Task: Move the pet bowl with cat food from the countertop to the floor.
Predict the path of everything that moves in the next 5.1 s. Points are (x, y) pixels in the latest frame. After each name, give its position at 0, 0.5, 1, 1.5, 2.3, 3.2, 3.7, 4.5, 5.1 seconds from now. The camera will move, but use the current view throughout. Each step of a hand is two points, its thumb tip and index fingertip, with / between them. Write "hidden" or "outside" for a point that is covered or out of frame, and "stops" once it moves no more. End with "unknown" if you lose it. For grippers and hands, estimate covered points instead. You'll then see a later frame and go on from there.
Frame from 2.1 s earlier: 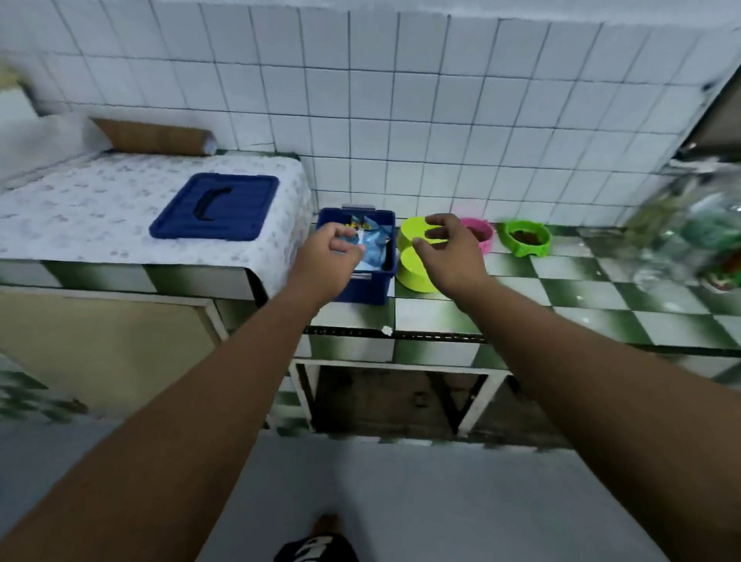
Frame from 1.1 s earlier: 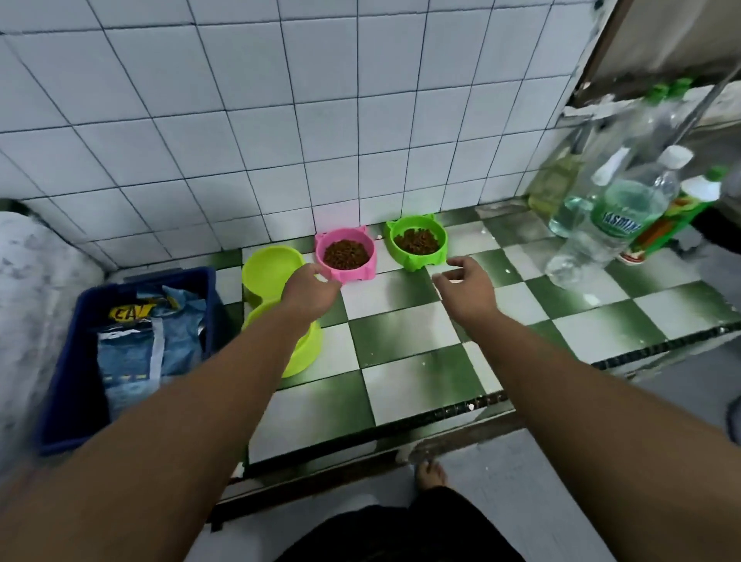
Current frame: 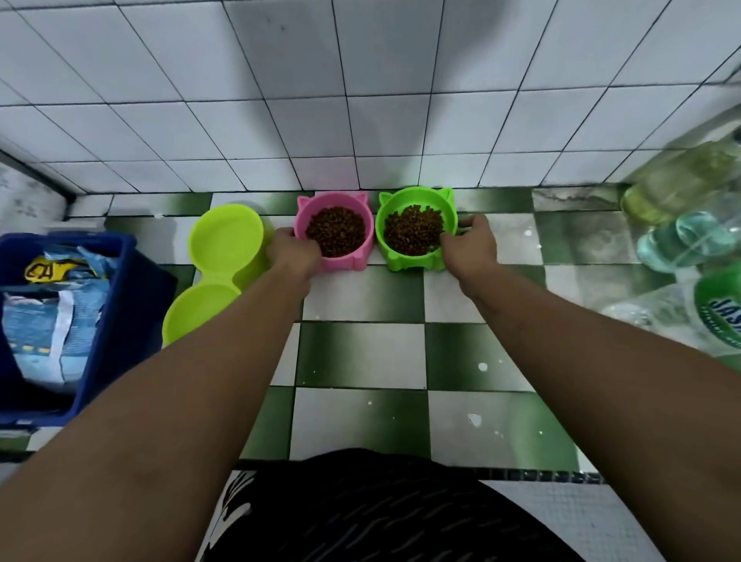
pink cat-ear pet bowl: (336, 231) (344, 228) (323, 245) (142, 348) outside outside outside outside outside
green cat-ear pet bowl: (416, 228) (424, 226) (431, 231) (302, 294) outside outside outside outside outside
left hand: (306, 252)/(304, 236) (311, 236)/(303, 207) (284, 254)/(278, 223) (70, 370)/(68, 338) outside outside outside outside outside
right hand: (445, 236)/(454, 226) (452, 232)/(458, 208) (467, 243)/(470, 212) (358, 307)/(352, 258) outside outside outside outside outside

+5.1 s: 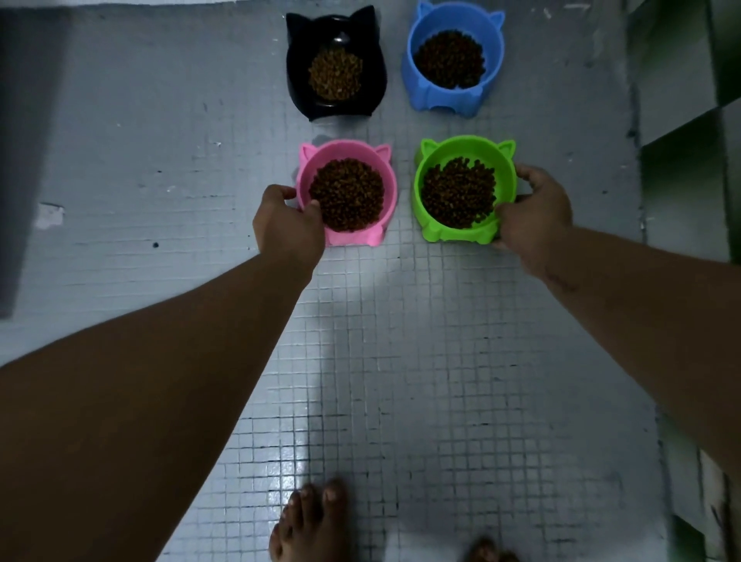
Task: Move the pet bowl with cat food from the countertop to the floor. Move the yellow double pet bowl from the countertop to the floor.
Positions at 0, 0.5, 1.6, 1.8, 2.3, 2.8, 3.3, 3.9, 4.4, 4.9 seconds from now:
pink cat-ear pet bowl: (346, 192) (349, 212) stops
left hand: (313, 204)/(301, 196) (338, 159)/(304, 123) unknown
right hand: (491, 207)/(500, 174) (492, 162)/(514, 113) unknown

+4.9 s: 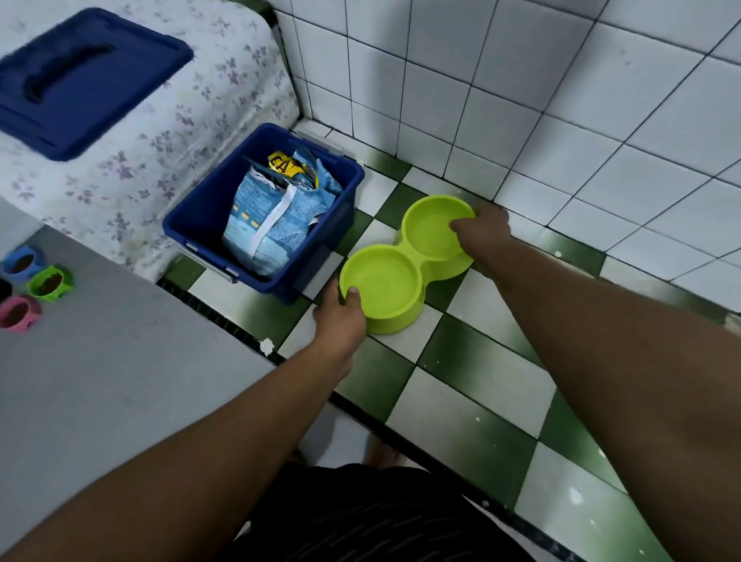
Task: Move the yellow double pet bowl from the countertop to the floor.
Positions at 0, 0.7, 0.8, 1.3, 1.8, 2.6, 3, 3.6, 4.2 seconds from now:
yellow double pet bowl: (409, 257) (370, 300) (352, 316) (179, 421) outside outside outside outside outside
left hand: (349, 285)/(342, 271) (286, 315)/(289, 294) (262, 332)/(266, 310) (50, 460)/(72, 425) outside outside outside outside outside
right hand: (454, 225)/(467, 218) (450, 271)/(452, 270) (435, 284)/(435, 285) (264, 378)/(263, 385) outside outside outside outside outside

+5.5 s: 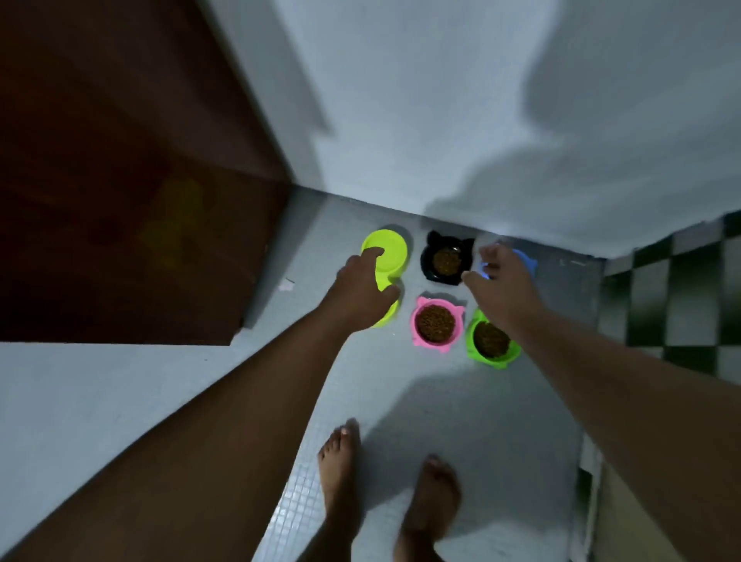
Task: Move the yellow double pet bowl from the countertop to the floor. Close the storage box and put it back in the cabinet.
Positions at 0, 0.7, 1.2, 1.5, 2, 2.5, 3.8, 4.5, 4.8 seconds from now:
left hand: (397, 288)/(376, 250) outside unknown

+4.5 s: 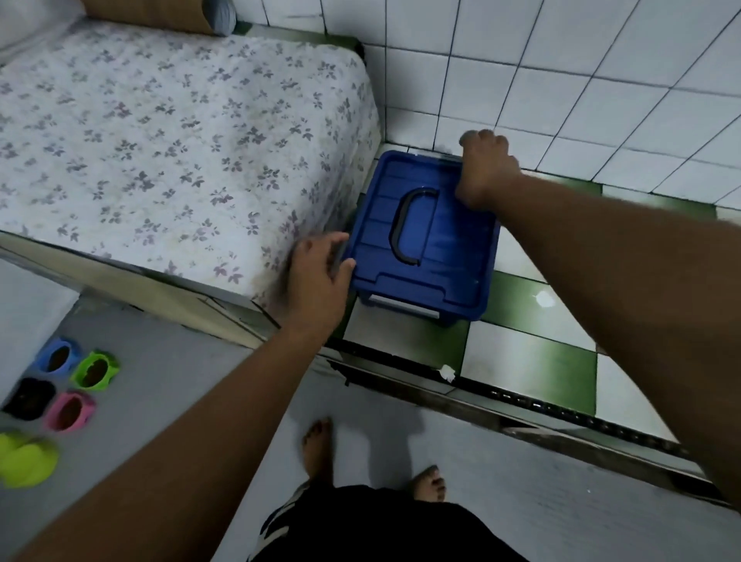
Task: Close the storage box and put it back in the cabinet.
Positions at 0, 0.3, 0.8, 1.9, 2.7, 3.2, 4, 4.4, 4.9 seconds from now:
blue storage box lid with handle: (424, 233) (429, 233) (427, 236) (429, 234) (429, 235) (434, 261) (417, 377) (388, 493) (414, 430)
blue plastic storage box: (411, 311) (411, 311) (411, 311) (411, 311) (416, 311) (437, 290) (392, 424) (376, 523) (410, 448)
left hand: (347, 258)/(346, 238) (365, 291)/(369, 263) (371, 306)/(371, 266) (379, 293)/(373, 262) (379, 297)/(373, 283) (388, 292)/(350, 268) (351, 373)/(329, 315) (327, 500)/(309, 427) (394, 455)/(377, 406)
right hand: (466, 191)/(470, 145) (433, 189)/(453, 138) (425, 182)/(444, 172) (441, 169)/(446, 164) (452, 188)/(449, 165) (482, 232)/(500, 218) (462, 427)/(528, 403) (434, 550)/(503, 519) (436, 448)/(466, 428)

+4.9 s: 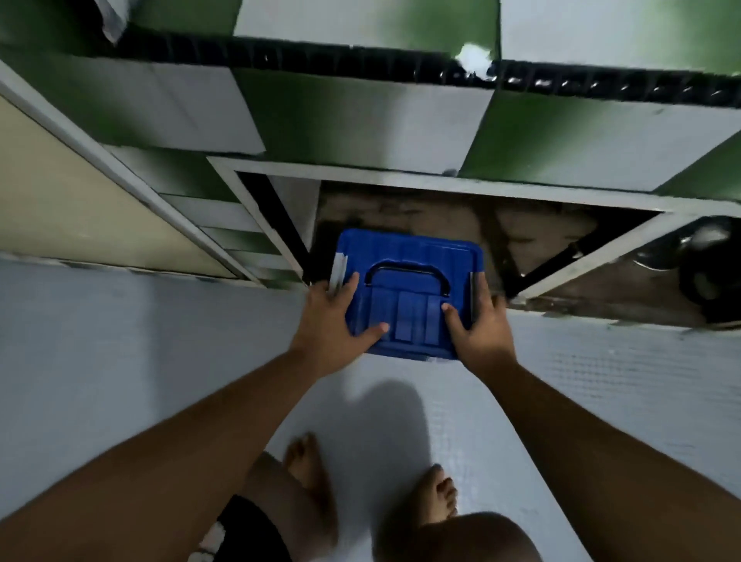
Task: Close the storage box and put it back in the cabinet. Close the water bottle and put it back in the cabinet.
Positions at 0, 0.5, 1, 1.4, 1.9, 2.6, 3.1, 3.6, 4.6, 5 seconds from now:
blue storage box lid with handle: (408, 292) (386, 230) (384, 229) (401, 231) (401, 231) (401, 231) hidden hidden hidden hidden
blue plastic storage box: (408, 313) (386, 265) (384, 265) (400, 259) (400, 259) (400, 259) hidden hidden hidden hidden
left hand: (386, 323)/(348, 269) (371, 246)/(347, 213) (370, 243)/(351, 212) (390, 266)/(371, 224) (476, 162)/(431, 41) unknown
right hand: (445, 303)/(482, 270) (400, 248)/(430, 221) (396, 243)/(427, 220) (404, 243)/(441, 227) (595, 101)/(612, 80) unknown

